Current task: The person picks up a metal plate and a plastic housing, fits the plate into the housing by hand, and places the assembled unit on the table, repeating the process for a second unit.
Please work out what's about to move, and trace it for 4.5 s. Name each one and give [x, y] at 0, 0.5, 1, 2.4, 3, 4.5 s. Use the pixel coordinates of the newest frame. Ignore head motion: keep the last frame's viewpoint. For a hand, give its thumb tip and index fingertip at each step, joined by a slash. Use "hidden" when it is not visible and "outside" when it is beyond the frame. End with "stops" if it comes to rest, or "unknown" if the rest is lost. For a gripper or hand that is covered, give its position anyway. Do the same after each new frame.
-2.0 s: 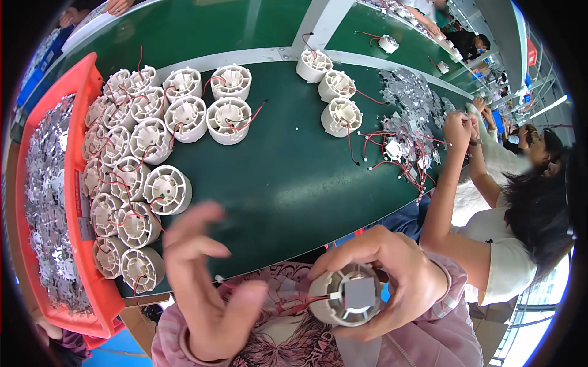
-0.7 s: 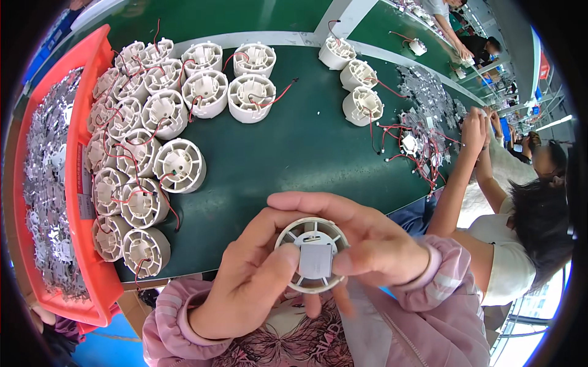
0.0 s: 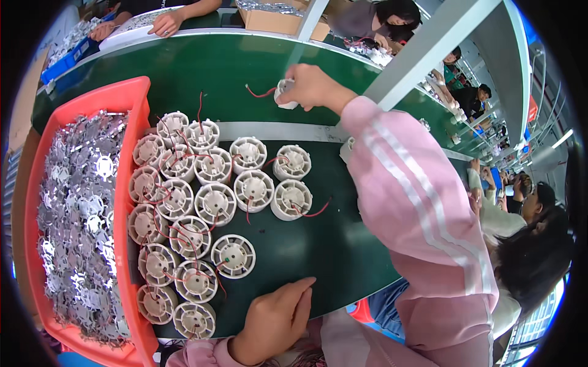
white round plastic housing: [287, 94] [391, 118] stops
white round plastic housing: [291, 199] [288, 226] [315, 284] [332, 264] [332, 264] [325, 276]
metal plate with wired square module: hidden hidden hidden [417, 203] [371, 324] [336, 278]
left hand: [303, 293]/[309, 278] [296, 283]/[292, 260] [275, 287]/[291, 279] [292, 301]/[306, 287] [345, 340]/[346, 330] [322, 299]/[316, 262]
right hand: [276, 102]/[285, 83] [321, 237]/[297, 219] [313, 301]/[306, 267] [413, 209]/[421, 197] [371, 350]/[373, 324] [340, 294]/[332, 267]

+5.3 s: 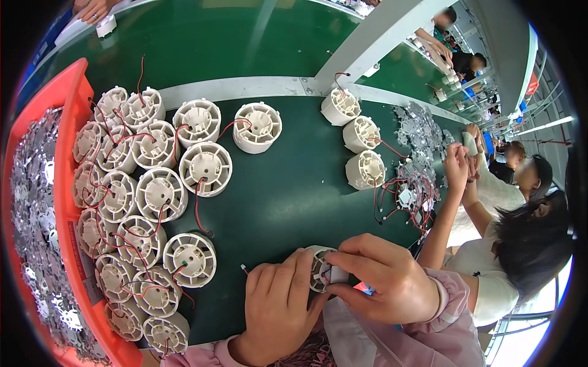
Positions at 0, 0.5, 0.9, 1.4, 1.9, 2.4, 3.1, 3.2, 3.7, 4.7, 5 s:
white round plastic housing: [322, 269] [321, 266] [325, 265] [330, 276] [327, 269] [357, 320] [342, 315] [339, 317] [327, 302] [311, 84] [268, 50]
metal plate with wired square module: [336, 272] [331, 268] [324, 264] [342, 289] [344, 268] [372, 302] [343, 308] [336, 309] [322, 295] [336, 79] [268, 44]
left hand: [318, 292]/[310, 252] [323, 286]/[307, 250] [324, 285]/[307, 251] [324, 295]/[310, 256] [304, 288]/[300, 274] [271, 322]/[290, 356] [336, 333]/[331, 310] [335, 331]/[334, 303] [308, 321]/[327, 299] [278, 303]/[247, 261] [294, 298]/[295, 277]
right hand: [338, 290]/[330, 258] [341, 286]/[331, 260] [329, 271]/[316, 242] [333, 277]/[311, 249] [320, 295]/[313, 249] [355, 357]/[341, 316] [334, 354]/[339, 298] [333, 352]/[343, 292] [362, 344]/[297, 276] [305, 129]/[288, 33] [250, 51]/[257, 28]

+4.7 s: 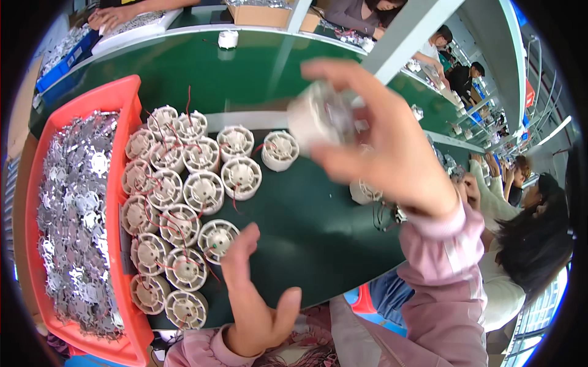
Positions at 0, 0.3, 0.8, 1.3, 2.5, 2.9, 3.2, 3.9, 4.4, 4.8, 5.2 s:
white round plastic housing: [323, 119] [290, 90] [322, 96] [377, 109] stops
metal plate with wired square module: [344, 115] [289, 83] [323, 92] [380, 113] stops
white round plastic housing: [228, 39] [228, 39] [247, 37] [272, 145] [341, 282] [324, 274] stops
metal plate with wired square module: hidden hidden hidden hidden hidden hidden hidden [432, 175] [399, 233] [342, 302] [327, 299]
left hand: [292, 280]/[271, 242] [305, 288]/[307, 266] [284, 294]/[291, 275] [280, 291]/[288, 259] [305, 285]/[297, 291] [294, 278]/[290, 274] [302, 286]/[306, 271] [310, 294]/[315, 281] [363, 303]/[366, 284] [310, 292]/[322, 305] [304, 285]/[317, 306]
right hand: [317, 148]/[306, 84] [275, 90]/[281, 70] [237, 43]/[247, 30] [303, 214]/[247, 169] [322, 300]/[324, 264] [385, 214]/[385, 206] [385, 207]/[383, 201] [432, 177]/[429, 174] [385, 325]/[391, 297] [328, 324]/[339, 283] [329, 312]/[333, 285]

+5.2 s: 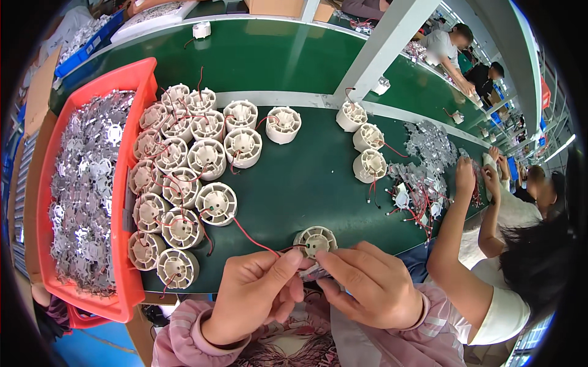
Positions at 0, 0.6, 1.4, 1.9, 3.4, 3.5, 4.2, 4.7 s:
metal plate with wired square module: [314, 271] [337, 256] [327, 259] [337, 255] [328, 262] [328, 263] [330, 255] [327, 252]
left hand: [290, 251]/[305, 278] [262, 270]/[264, 247] [316, 281]/[309, 230] [319, 281]/[309, 233] [327, 282]/[305, 240] [326, 282]/[306, 240] [322, 275]/[307, 233] [319, 276]/[307, 233]
right hand: [319, 289]/[320, 255] [337, 273]/[334, 239] [333, 281]/[321, 238] [341, 272]/[329, 234] [343, 283]/[330, 245] [337, 282]/[325, 243] [332, 271]/[327, 240] [322, 262]/[316, 232]

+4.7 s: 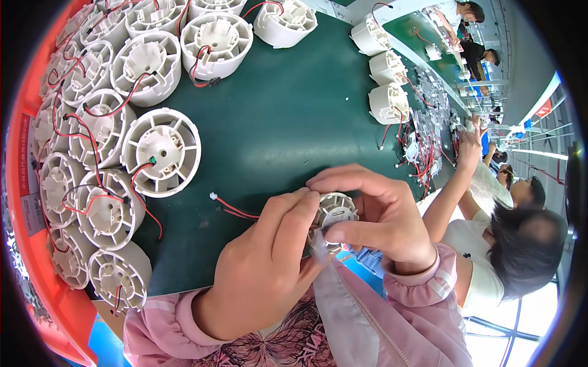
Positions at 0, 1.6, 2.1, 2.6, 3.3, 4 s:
white round plastic housing: [333, 220] [366, 287] [348, 295] [348, 290] [361, 196] outside
metal plate with wired square module: [338, 220] [384, 280] [354, 294] [356, 290] [401, 197] outside
left hand: [320, 247]/[314, 193] [299, 350]/[307, 344] [355, 314]/[355, 277] [355, 314]/[373, 274] [301, 253]/[299, 186] [281, 240]/[292, 210]
right hand: [332, 235]/[319, 188] [363, 336]/[361, 278] [366, 351]/[365, 250] [401, 323]/[316, 232] [390, 243]/[420, 139] outside

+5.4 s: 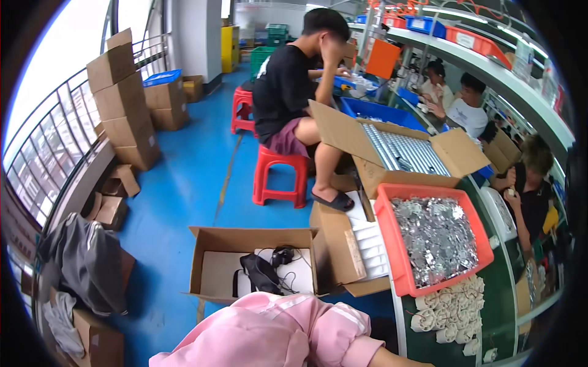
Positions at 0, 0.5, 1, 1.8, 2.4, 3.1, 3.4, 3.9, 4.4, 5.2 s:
white round plastic housing: hidden [430, 341] [417, 334] [402, 322] [380, 312] outside outside outside outside outside
left hand: outside outside [406, 358]/[391, 360] [385, 356]/[383, 348] [335, 362]/[355, 336] outside outside outside outside outside
right hand: outside outside outside/[193, 336] outside outside outside outside outside outside outside

